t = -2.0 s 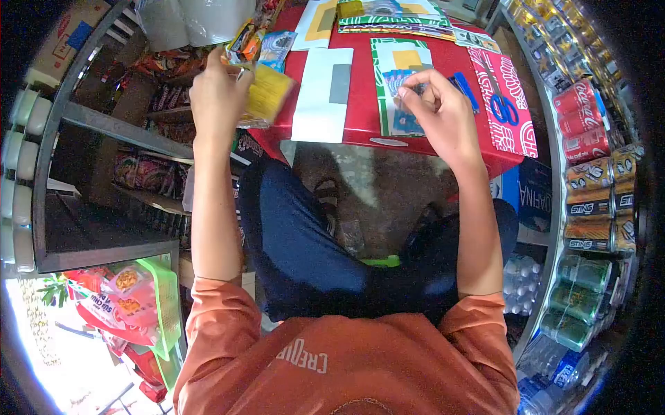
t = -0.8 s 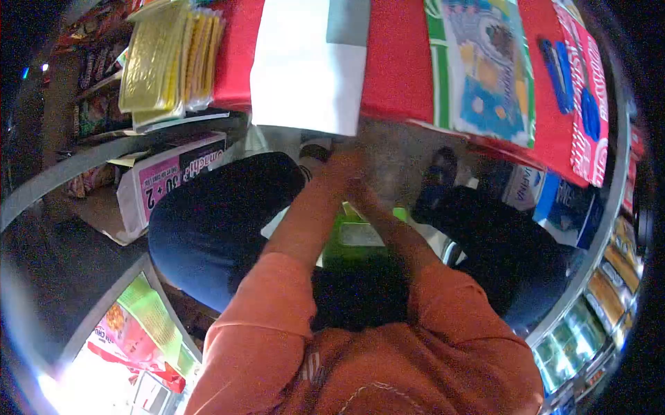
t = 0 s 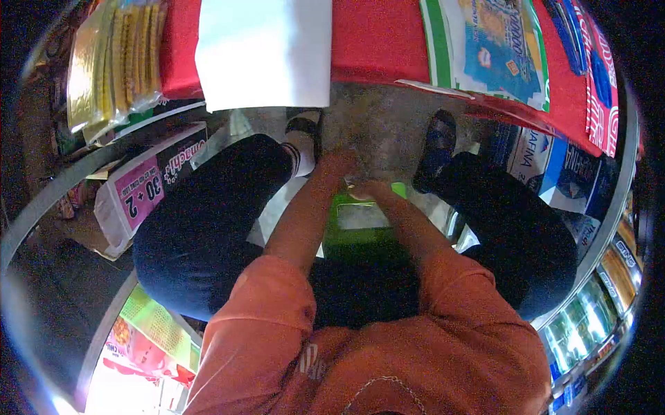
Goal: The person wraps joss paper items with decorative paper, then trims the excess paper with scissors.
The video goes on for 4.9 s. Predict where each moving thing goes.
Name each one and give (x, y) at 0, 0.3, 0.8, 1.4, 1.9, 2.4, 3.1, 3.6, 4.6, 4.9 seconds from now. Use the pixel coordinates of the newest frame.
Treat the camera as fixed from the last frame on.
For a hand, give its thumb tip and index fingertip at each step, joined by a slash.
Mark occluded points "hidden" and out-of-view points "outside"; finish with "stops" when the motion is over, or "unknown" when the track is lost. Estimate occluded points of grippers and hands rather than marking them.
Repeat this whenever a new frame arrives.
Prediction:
plastic-wrapped pack of gold foil cards: hidden hidden (360, 100) (372, 116) hidden hidden hidden hidden hidden hidden
left hand: (353, 161)/(352, 153) (348, 154)/(347, 146) (348, 131)/(347, 126) (346, 127)/(342, 121) (522, 376)/(622, 204) unknown
right hand: (356, 184)/(359, 177) (355, 181)/(360, 167) (367, 111)/(380, 84) (378, 118)/(372, 105) unknown

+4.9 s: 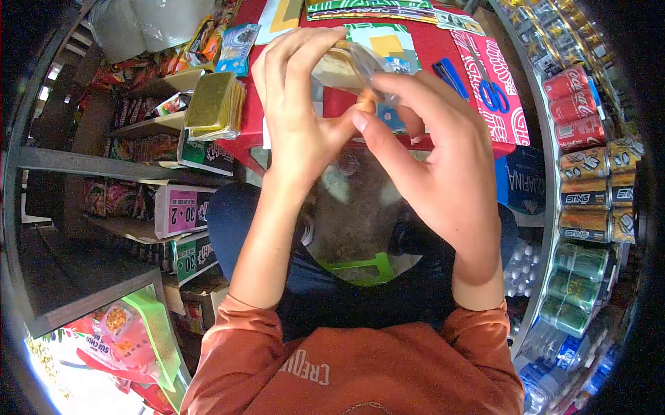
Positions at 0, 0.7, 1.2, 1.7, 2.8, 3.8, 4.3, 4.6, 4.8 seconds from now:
plastic-wrapped pack of gold foil cards: (344, 68) (354, 76) (361, 79) (351, 75) (359, 76) (365, 85) (364, 86) (371, 90) (373, 89)
left hand: (364, 96)/(345, 34) (362, 107)/(347, 35) (361, 110)/(365, 39) (351, 109)/(353, 38) (360, 111)/(360, 36) (365, 115)/(369, 43) (369, 118)/(373, 47) (372, 120)/(382, 52) (372, 119)/(383, 51)
right hand: (368, 118)/(380, 88) (404, 90)/(404, 67) (409, 99)/(415, 91) (412, 109)/(408, 91) (432, 86)/(402, 55) (411, 84)/(399, 57) (409, 88)/(395, 82) (401, 96)/(392, 93) (399, 96)/(396, 90)

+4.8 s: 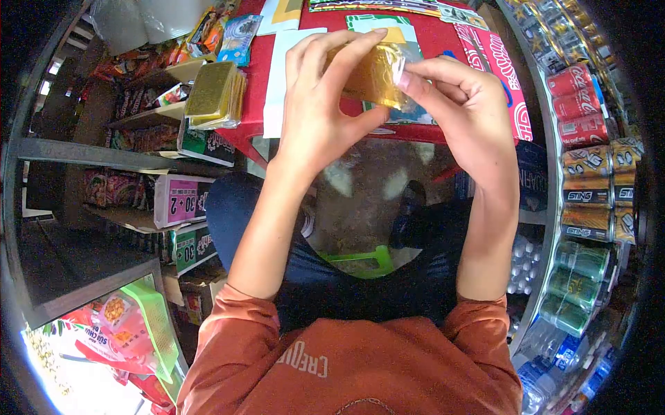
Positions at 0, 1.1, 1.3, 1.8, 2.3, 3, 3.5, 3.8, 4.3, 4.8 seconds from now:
plastic-wrapped pack of gold foil cards: (373, 75) (370, 72) (362, 72) (219, 67) (217, 79) (207, 89) stops
folded gold foil card with beige backing: hidden (401, 72) (403, 68) (459, 42) (422, 53) (433, 55) (406, 56) (406, 56) (407, 50) (407, 50)
left hand: (372, 107)/(383, 38) (374, 105)/(376, 35) (371, 106)/(373, 35) (251, 78)/(197, 50) (239, 82)/(198, 68) (416, 102)/(395, 21) (384, 94)/(368, 26) (383, 95)/(364, 29) (376, 80)/(357, 32) (380, 78)/(358, 35)
right hand: (400, 83)/(397, 78) (404, 81)/(409, 73) (412, 65)/(414, 71) (509, 43)/(496, 42) (478, 52)/(461, 46) (471, 62)/(472, 34) (443, 60)/(444, 32) (439, 61)/(442, 32) (426, 80)/(440, 28) (424, 84)/(437, 29)

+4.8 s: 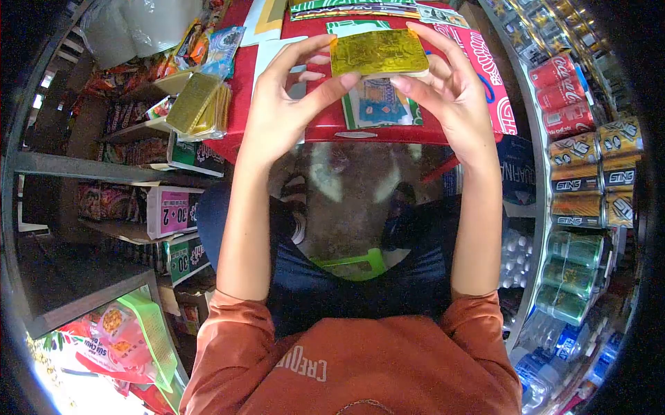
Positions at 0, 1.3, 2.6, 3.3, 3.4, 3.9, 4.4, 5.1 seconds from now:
folded gold foil card with beige backing: (379, 54) (368, 88) (379, 71) (405, 84) (407, 90) (414, 201) (414, 189) (397, 183)
left hand: (353, 83)/(332, 43) (276, 33)/(320, 52) (352, 70)/(360, 84) (383, 79)/(378, 101) (385, 86)/(385, 102) (397, 198)/(393, 199) (325, 128)/(347, 129) (318, 113)/(354, 126)
right hand: (397, 85)/(409, 30) (377, 102)/(386, 29) (407, 59)/(400, 58) (438, 66)/(427, 59) (459, 91)/(454, 62) (432, 230)/(426, 214) (432, 214)/(430, 198) (417, 205)/(414, 189)

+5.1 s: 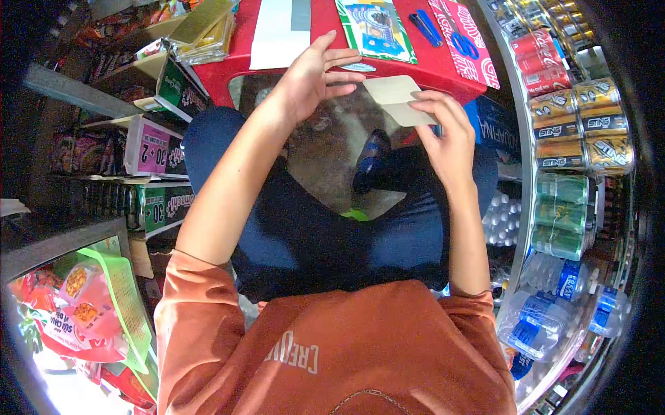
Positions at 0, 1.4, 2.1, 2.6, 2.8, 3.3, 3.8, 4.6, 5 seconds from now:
folded gold foil card with beige backing: (402, 101) (391, 73) (385, 72) stops
left hand: (331, 32)/(358, 53) (373, 26)/(363, 33) (361, 34)/(357, 12) (362, 38)/(356, 17) (364, 37)/(360, 16) (363, 36)/(361, 15) (362, 36)/(363, 17) (371, 47)/(362, 23) (371, 47)/(362, 23)
right hand: (420, 123)/(419, 105) (409, 93)/(413, 81) (398, 92)/(400, 73) (399, 84)/(401, 69) stops

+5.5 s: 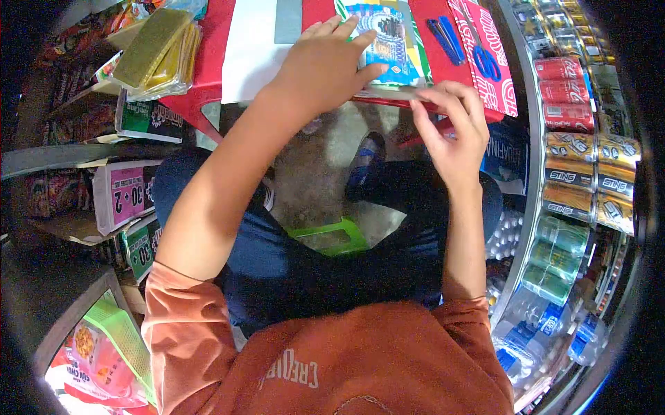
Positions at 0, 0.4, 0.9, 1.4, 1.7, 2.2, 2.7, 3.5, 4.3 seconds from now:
folded gold foil card with beige backing: (393, 94) (400, 102) (399, 101) (398, 100) (395, 96) (396, 74) (398, 74) (399, 74) (395, 66)
left hand: (381, 69)/(369, 30) (389, 77)/(366, 24) (385, 76)/(362, 23) (383, 63)/(370, 16) (372, 68)/(368, 26) (360, 64)/(365, 27) (363, 66)/(376, 25) (367, 66)/(382, 51) (362, 48)/(397, 23)
right hand: (416, 107)/(423, 92) (419, 119)/(424, 102) (416, 119)/(422, 103) (417, 119)/(424, 103) (418, 116)/(426, 100) (417, 87)/(431, 68) (409, 99)/(414, 81) (405, 101)/(408, 82) (401, 104)/(400, 79)

